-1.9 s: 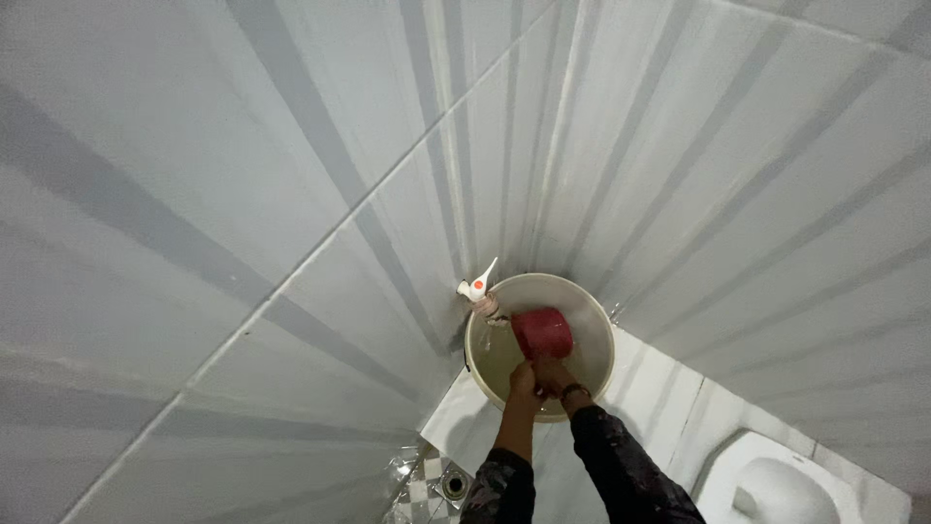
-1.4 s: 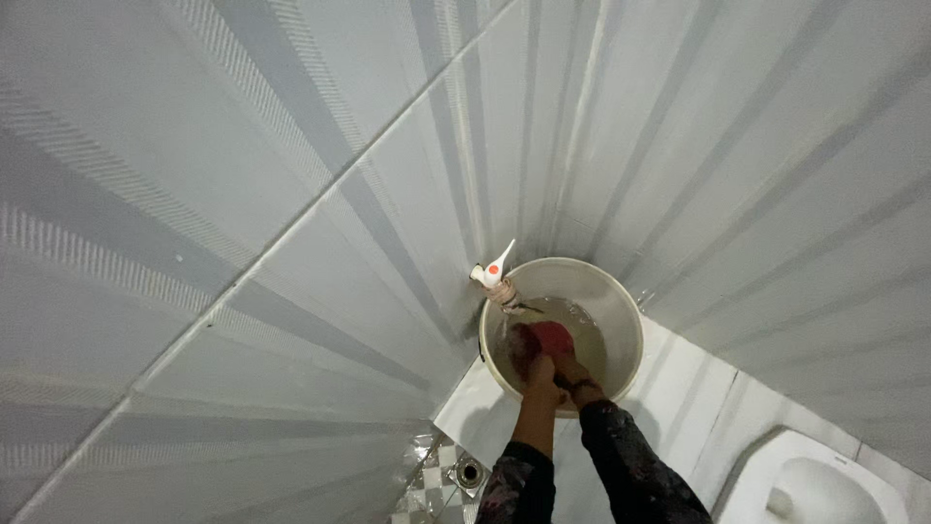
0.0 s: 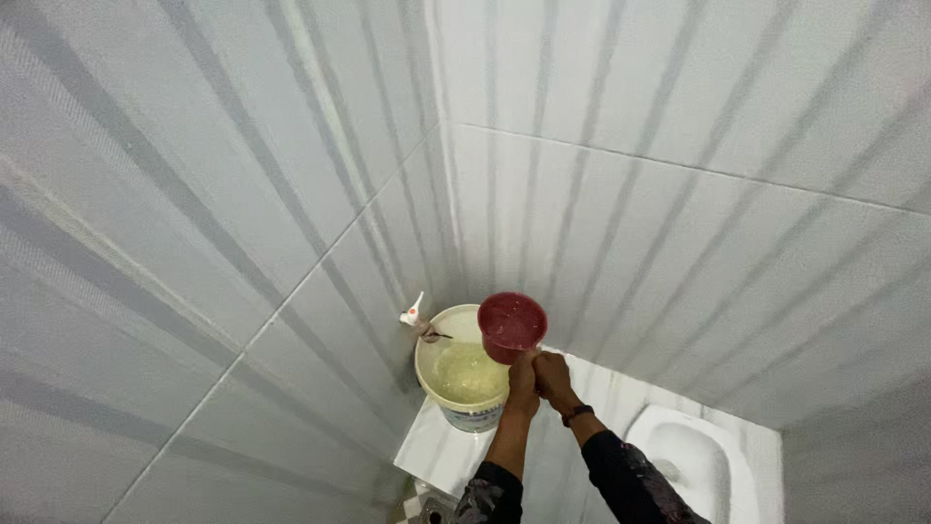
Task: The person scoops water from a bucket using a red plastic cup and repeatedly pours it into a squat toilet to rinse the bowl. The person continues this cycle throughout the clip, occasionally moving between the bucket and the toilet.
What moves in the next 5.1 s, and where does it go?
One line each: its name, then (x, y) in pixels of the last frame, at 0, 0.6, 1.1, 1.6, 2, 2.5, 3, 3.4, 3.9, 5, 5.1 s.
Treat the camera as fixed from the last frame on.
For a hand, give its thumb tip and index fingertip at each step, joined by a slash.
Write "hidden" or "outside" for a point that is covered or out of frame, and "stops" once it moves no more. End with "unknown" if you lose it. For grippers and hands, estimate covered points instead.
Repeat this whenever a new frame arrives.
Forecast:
red plastic water dipper: (512, 326) (670, 370) (802, 460) (868, 513) outside outside outside outside outside outside outside
left hand: (532, 349)/(539, 349) (691, 414)/(692, 415) (828, 515)/outside outside outside outside outside outside outside outside outside
right hand: (537, 359)/(529, 368) (693, 422)/(679, 428) (820, 522)/outside outside outside outside outside outside outside outside outside

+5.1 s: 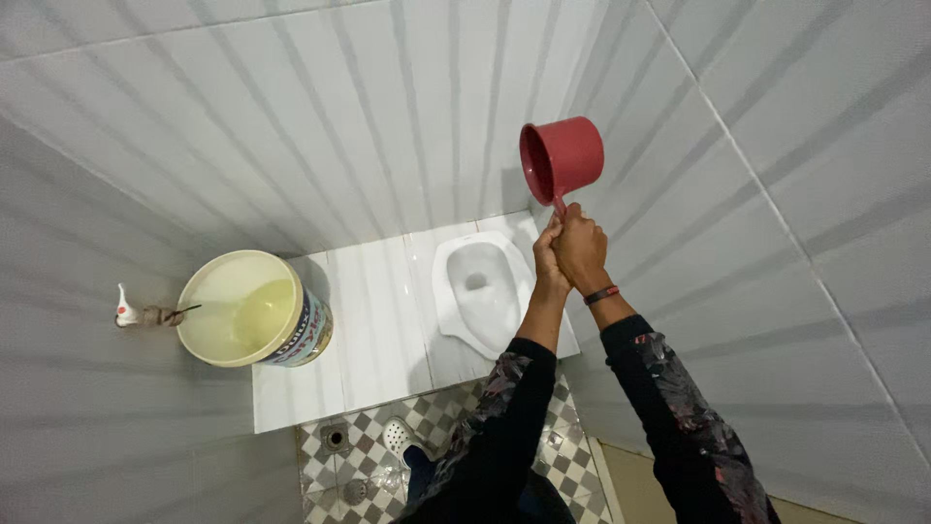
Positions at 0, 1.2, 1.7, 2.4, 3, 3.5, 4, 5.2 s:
red plastic water dipper: (561, 160) (332, 210) (232, 279) (226, 303) (261, 300) (261, 317) (239, 300) (346, 275)
left hand: (558, 221)/(568, 205) (365, 241)/(368, 235) (274, 289)/(271, 286) (245, 301)/(241, 298) (256, 310)/(269, 308) (255, 315)/(269, 313) (248, 303)/(262, 298) (379, 294)/(383, 288)
right hand: (553, 221)/(568, 222) (368, 246)/(373, 254) (266, 300)/(278, 304) (228, 305)/(216, 292) (266, 325)/(257, 315) (259, 326)/(241, 309) (279, 318)/(274, 313) (382, 297)/(380, 300)

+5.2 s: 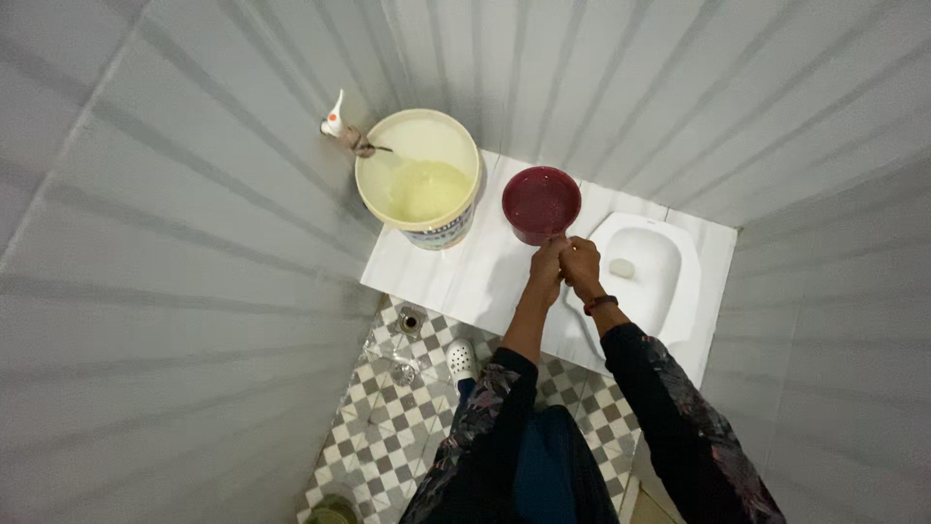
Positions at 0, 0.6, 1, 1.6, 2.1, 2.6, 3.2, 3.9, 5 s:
red plastic water dipper: (541, 204) (521, 273) (513, 281) (518, 295) (525, 287) (536, 258) (576, 202) (685, 202) (743, 292)
left hand: (562, 243)/(565, 238) (539, 301)/(543, 302) (526, 309)/(527, 309) (534, 319)/(532, 321) (544, 311)/(541, 313) (557, 279)/(554, 285) (605, 231)/(595, 236) (709, 248)/(694, 244) (726, 364)/(729, 326)
right hand: (566, 249)/(559, 249) (541, 306)/(534, 312) (515, 321)/(520, 322) (515, 329)/(518, 329) (535, 311)/(526, 315) (551, 282)/(544, 284) (594, 228)/(586, 226) (689, 242)/(678, 237) (720, 340)/(707, 329)

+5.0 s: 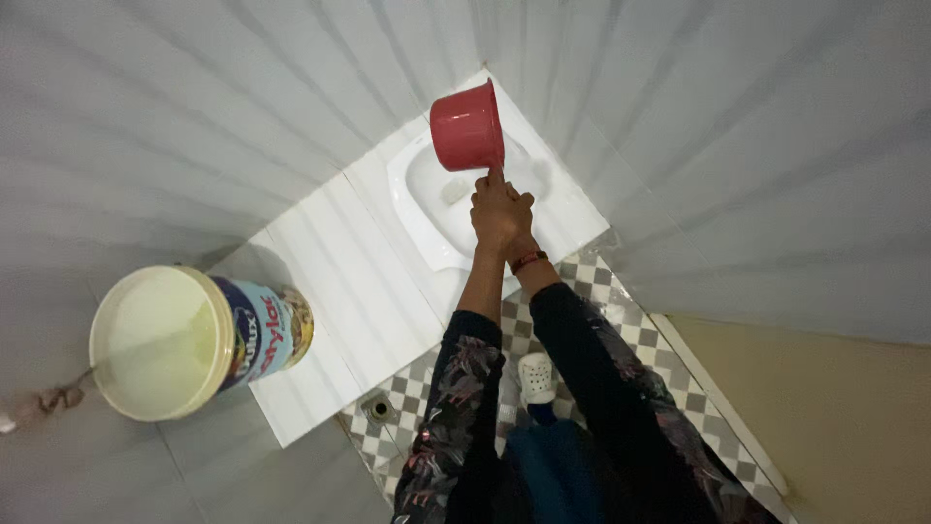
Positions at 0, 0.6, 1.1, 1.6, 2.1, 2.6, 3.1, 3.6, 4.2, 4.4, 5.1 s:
red plastic water dipper: (467, 130) (381, 237) (291, 386) (178, 509) outside outside outside outside outside outside outside
left hand: (527, 200)/(496, 167) (473, 295)/(430, 268) (364, 433)/(357, 412) outside outside outside outside outside outside outside outside
right hand: (508, 183)/(487, 189) (451, 276)/(434, 294) (375, 388)/(366, 409) (290, 491)/(286, 510) outside outside outside outside outside outside outside

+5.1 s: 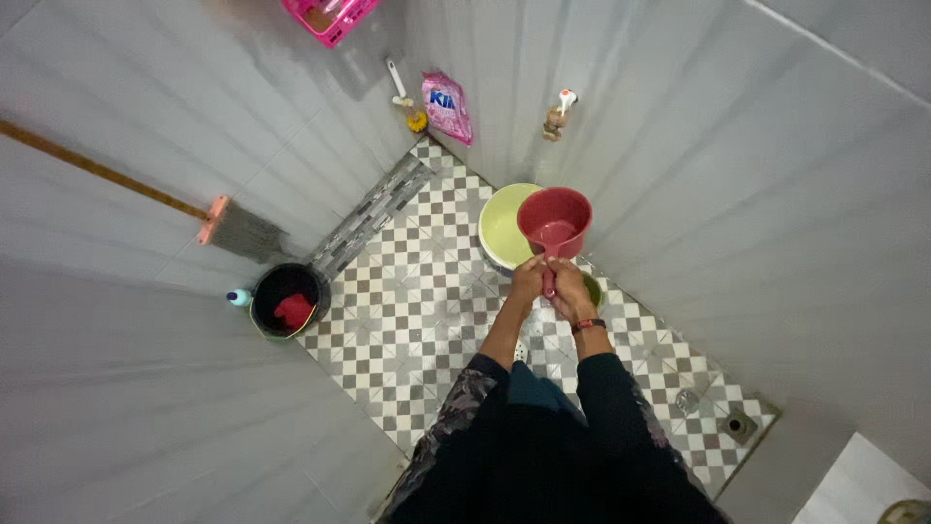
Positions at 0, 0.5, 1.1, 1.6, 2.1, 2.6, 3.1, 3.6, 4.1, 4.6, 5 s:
red plastic water dipper: (554, 224) (542, 207) (506, 166) (512, 147) (506, 149) (503, 176) (530, 203) (512, 218) (514, 219) (516, 197) (455, 183)
left hand: (547, 257)/(554, 250) (531, 238)/(536, 231) (513, 197)/(519, 195) (523, 179)/(527, 173) (517, 183)/(520, 177) (505, 208)/(513, 205) (511, 231)/(520, 233) (506, 239)/(514, 243) (519, 236)/(519, 232) (514, 214)/(513, 223) (469, 201)/(469, 197)
right hand: (553, 255)/(547, 267) (537, 233)/(534, 239) (537, 163)/(540, 172) (562, 113)/(562, 105) (575, 113)/(574, 111) (509, 207)/(504, 219) (512, 235)/(517, 232) (505, 253)/(512, 240) (515, 244)/(517, 246) (520, 218)/(518, 232) (469, 200)/(469, 211)

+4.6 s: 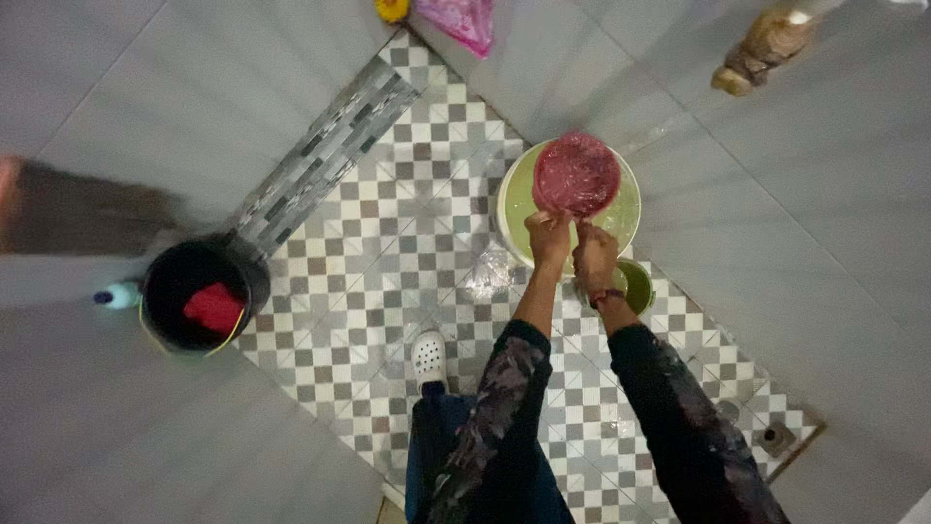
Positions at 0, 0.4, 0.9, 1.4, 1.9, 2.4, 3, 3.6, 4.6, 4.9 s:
red plastic water dipper: (576, 176) (471, 148) (310, 139) (219, 112) (171, 117) (279, 96) (508, 147) (574, 181) (561, 183) (542, 140)
left hand: (569, 205)/(562, 217) (496, 184)/(491, 171) (327, 161)/(351, 148) (228, 167)/(254, 150) (214, 195)/(222, 160) (309, 183)/(315, 153) (495, 197)/(503, 189) (552, 222)/(555, 218) (577, 225)/(575, 221) (555, 189)/(561, 185)
right hand: (584, 218)/(577, 242) (502, 190)/(500, 208) (327, 161)/(347, 178) (241, 167)/(268, 168) (209, 196)/(198, 174) (296, 181)/(306, 170) (498, 191)/(504, 196) (553, 222)/(558, 231) (572, 227)/(569, 239) (561, 187)/(551, 209)

